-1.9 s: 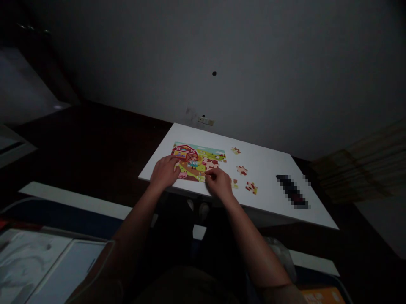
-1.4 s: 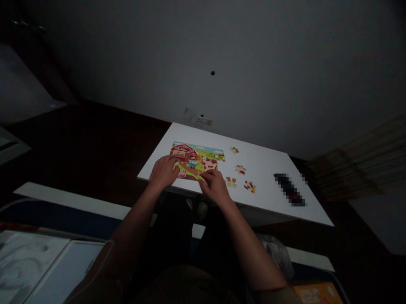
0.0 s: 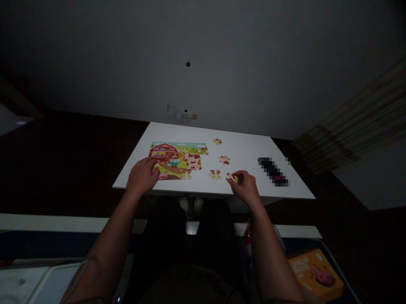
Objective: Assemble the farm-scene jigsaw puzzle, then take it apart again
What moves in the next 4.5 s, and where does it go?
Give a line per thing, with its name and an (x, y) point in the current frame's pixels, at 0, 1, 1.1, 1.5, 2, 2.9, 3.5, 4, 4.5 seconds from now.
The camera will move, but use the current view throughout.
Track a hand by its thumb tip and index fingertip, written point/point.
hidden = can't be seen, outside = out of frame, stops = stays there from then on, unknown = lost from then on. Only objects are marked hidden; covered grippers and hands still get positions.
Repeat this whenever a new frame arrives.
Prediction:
yellow-green puzzle piece with red-brown cow spots: (232, 178) (206, 176) (214, 175) (233, 174) stops
green puzzle piece with fence pattern: (215, 175) (215, 175) (215, 175) (215, 175) (215, 175) (196, 174) stops
right hand: (230, 179)/(234, 175) (211, 175)/(214, 171) (218, 174)/(221, 170) (232, 165)/(231, 160) (226, 164)/(224, 159) (199, 172)/(195, 170) (191, 187)/(189, 175) (193, 187)/(190, 179) (197, 177)/(195, 167)

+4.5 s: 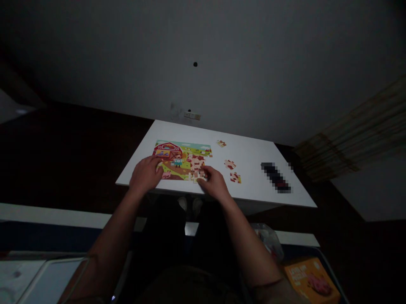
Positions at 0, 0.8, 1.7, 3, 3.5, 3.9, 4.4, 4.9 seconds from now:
green puzzle piece with fence pattern: (200, 175) hidden (217, 178) (214, 180) stops

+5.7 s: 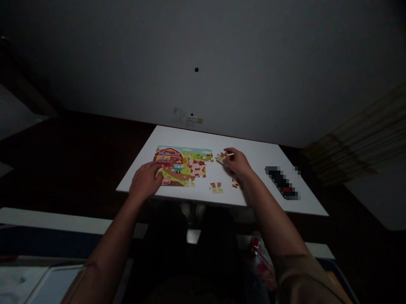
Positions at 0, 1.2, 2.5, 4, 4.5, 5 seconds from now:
yellow, pink and brown puzzle piece: (223, 157) (202, 180) (220, 181) (209, 185) (221, 182) (208, 173)
left hand: (161, 173)/(163, 167) (161, 173)/(163, 167) (161, 172)/(163, 166) (161, 173)/(164, 167) (168, 176)/(173, 171) (193, 185)/(195, 174)
right hand: (225, 161)/(223, 152) (201, 183)/(201, 175) (217, 195)/(214, 185) (214, 184)/(214, 183) (217, 188)/(214, 186) (201, 177)/(204, 170)

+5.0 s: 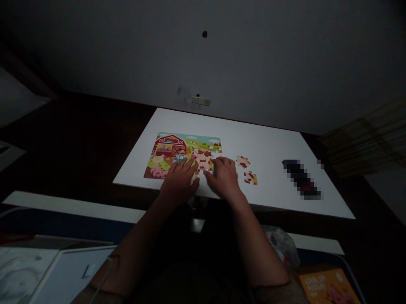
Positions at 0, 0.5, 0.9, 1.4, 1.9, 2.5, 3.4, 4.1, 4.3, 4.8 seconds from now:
green puzzle piece with fence pattern: (221, 184) (221, 184) (221, 184) (221, 184) (221, 184) (220, 183) (202, 174) (202, 174) (228, 180) (228, 180)
yellow, pink and brown puzzle piece: (214, 165) (211, 163) (211, 162) (219, 167) (219, 165) (224, 163) (224, 163) (222, 162) (222, 161) (224, 166)
left hand: (197, 179)/(199, 166) (197, 180)/(200, 167) (204, 171)/(208, 155) (203, 171)/(206, 153) (202, 171)/(206, 154) (194, 166)/(201, 153) (188, 165)/(198, 155) (189, 165)/(199, 156) (192, 165)/(201, 157) (204, 173)/(206, 157)
right hand: (206, 171)/(210, 162) (208, 165)/(210, 160) (209, 162)/(209, 159) (225, 160)/(220, 157) (224, 169)/(221, 156) (223, 188)/(222, 178) (205, 174)/(203, 168) (205, 173)/(203, 170) (223, 165)/(219, 158) (227, 166)/(221, 162)

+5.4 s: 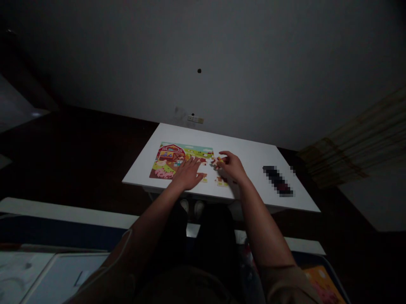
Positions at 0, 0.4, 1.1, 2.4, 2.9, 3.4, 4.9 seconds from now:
yellow, pink and brown puzzle piece: (217, 164) (214, 163) (209, 163) hidden (214, 171) stops

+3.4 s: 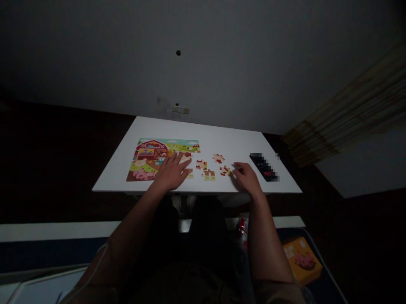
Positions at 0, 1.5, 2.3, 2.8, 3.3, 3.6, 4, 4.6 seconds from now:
yellow-green puzzle piece with red-brown cow spots: (226, 171) hidden (195, 156) stops

